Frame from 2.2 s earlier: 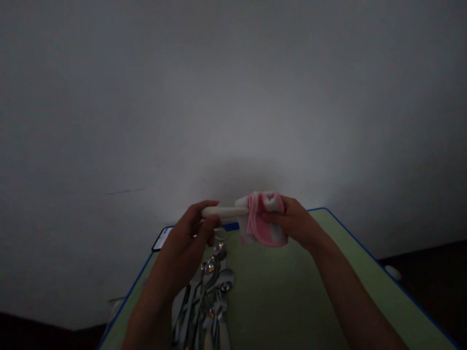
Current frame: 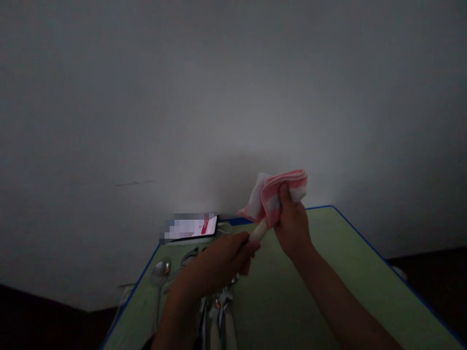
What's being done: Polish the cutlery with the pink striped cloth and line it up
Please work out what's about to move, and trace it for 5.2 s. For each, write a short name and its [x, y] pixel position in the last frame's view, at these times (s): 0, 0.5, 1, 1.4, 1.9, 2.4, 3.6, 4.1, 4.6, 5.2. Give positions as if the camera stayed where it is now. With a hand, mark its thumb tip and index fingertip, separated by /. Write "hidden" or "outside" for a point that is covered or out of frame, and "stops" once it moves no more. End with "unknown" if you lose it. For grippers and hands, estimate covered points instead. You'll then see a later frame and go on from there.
white-handled fork: [263, 227] [254, 230] [255, 229] [255, 228] [251, 233] [258, 237] [236, 205] [232, 202] stops
pink and white striped cloth: [274, 196] [259, 202] [261, 202] [262, 202] [265, 211] [269, 213] [282, 203] [281, 204] [283, 213] [277, 215]
left hand: [257, 243]/[250, 264] [254, 241]/[249, 257] [242, 240]/[240, 250] [256, 236]/[252, 250] [251, 243]/[248, 258] [261, 248]/[257, 258] [219, 220]/[224, 229] [218, 216]/[217, 231] stops
right hand: [283, 187]/[273, 202] [267, 193]/[260, 205] unknown

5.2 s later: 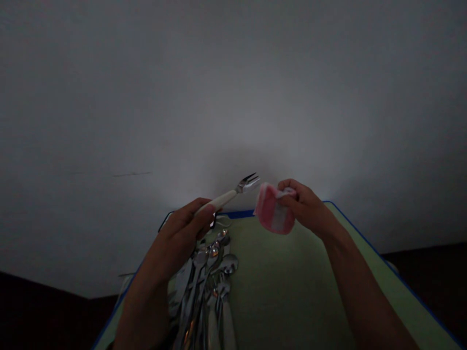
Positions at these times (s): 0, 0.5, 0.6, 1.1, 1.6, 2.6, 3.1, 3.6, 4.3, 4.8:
white-handled fork: [229, 195] [240, 204] [240, 206] [241, 202] [244, 211] [249, 202] [240, 196] [255, 212] [249, 213] [249, 211]
pink and white striped cloth: [275, 208] [282, 193] [280, 193] [263, 185] [263, 195] [266, 185] [274, 184] [265, 193] [271, 196] [272, 196]
left hand: [216, 208]/[212, 225] [222, 216]/[223, 230] [225, 217]/[228, 227] [227, 213]/[229, 226] [241, 220]/[239, 233] [246, 211]/[241, 232] [237, 206]/[239, 226] [256, 224]/[254, 238] [240, 227]/[235, 243] [244, 226]/[237, 240]
right hand: [280, 200]/[278, 195] [286, 183]/[292, 179] [281, 185]/[286, 179] [257, 198]/[262, 183] [261, 197]/[259, 192] [277, 179]/[258, 174] [286, 177]/[270, 169] [263, 187]/[254, 181] [267, 200]/[259, 191] [263, 193]/[260, 183]

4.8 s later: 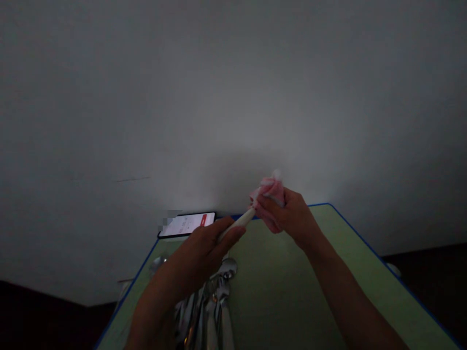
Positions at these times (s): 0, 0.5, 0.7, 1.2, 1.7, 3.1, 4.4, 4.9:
white-handled fork: [247, 216] [244, 213] [241, 208] [244, 209] [246, 207] [255, 213] [258, 208] [257, 214]
pink and white striped cloth: [269, 200] [268, 193] [262, 193] [266, 190] [259, 195] [257, 199] [262, 195] [266, 192]
left hand: [241, 231]/[236, 245] [237, 227]/[238, 244] [238, 220]/[237, 238] [242, 223]/[241, 238] [243, 220]/[241, 240] [255, 228]/[257, 238] [246, 235]/[245, 244] [243, 249]/[239, 263]
right hand: [260, 198]/[258, 188] [282, 181]/[260, 187] [288, 175]/[257, 183] [275, 184]/[266, 184] [289, 177]/[259, 178] [265, 191]/[256, 200] [270, 186]/[262, 202] [271, 186]/[266, 190]

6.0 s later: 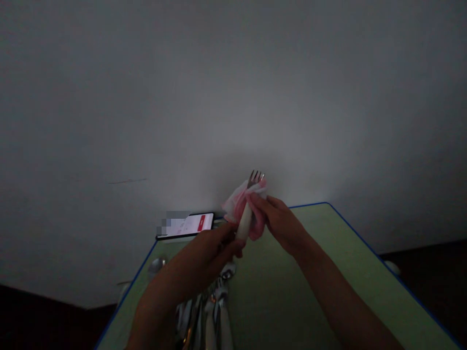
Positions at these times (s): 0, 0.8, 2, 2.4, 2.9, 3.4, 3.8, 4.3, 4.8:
white-handled fork: [247, 214] [247, 209] [233, 224] [235, 226] [232, 228] [233, 224] [232, 216] [232, 223] [234, 224]
pink and white striped cloth: [247, 206] [250, 205] [242, 235] [253, 239] [250, 233] [261, 216] [251, 211] [250, 233] [248, 233]
left hand: [241, 245]/[244, 250] [238, 239]/[232, 254] [225, 218]/[220, 223] [223, 222]/[216, 232] [222, 226]/[227, 231] [224, 222]/[224, 234] [226, 212]/[224, 228] [226, 213]/[224, 227] [235, 221]/[231, 235]
right hand: [254, 195]/[250, 213] [256, 192]/[251, 209] [240, 237]/[242, 242] [248, 245]/[251, 246] [249, 243]/[246, 218] [264, 198]/[266, 187] [254, 207]/[255, 181] [244, 231]/[252, 234] [241, 229]/[250, 232]

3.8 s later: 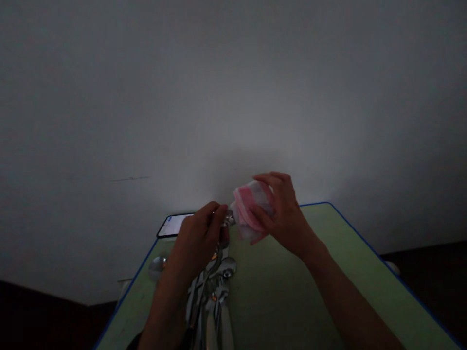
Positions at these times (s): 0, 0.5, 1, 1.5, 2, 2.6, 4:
white-handled fork: [233, 215] [233, 222] [235, 223] [238, 224] [235, 225] [245, 225] [223, 242]
pink and white striped cloth: [252, 210] [251, 232] [249, 232] [262, 233] [258, 232] [268, 236] [241, 208]
left hand: [227, 210]/[225, 226] [227, 211]/[225, 226] [236, 219]/[232, 234] [224, 210]/[224, 220] [236, 207]/[242, 212] [246, 215]/[252, 225] [224, 212]/[229, 234]
right hand: [255, 206]/[257, 179] [246, 229]/[253, 233] [242, 227]/[251, 231] [258, 233]/[263, 232] [254, 234]/[256, 216] [273, 236]/[266, 237] [260, 205]/[250, 209]

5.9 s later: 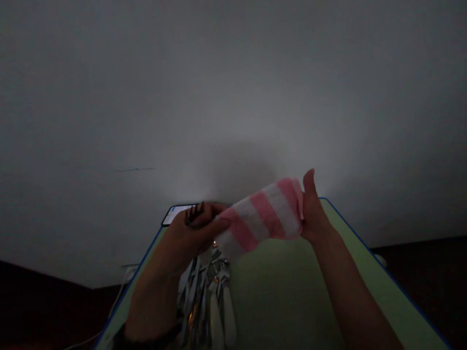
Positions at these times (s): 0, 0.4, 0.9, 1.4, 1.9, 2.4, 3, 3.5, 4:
white-handled fork: hidden [212, 217] [230, 220] [246, 225] [248, 216] [221, 215] [245, 224] [217, 234] [230, 211]
pink and white striped cloth: [260, 216] [275, 192] [248, 233] [262, 258] [267, 251] [276, 229] [274, 252] [263, 217] [263, 217]
right hand: [294, 180]/[269, 195] [288, 185]/[280, 182] [244, 259]/[234, 224] [252, 236]/[254, 236] [253, 228]/[255, 228] [272, 209]/[268, 213] [266, 209]/[266, 211] [275, 215]/[268, 184] [280, 199]/[280, 203]

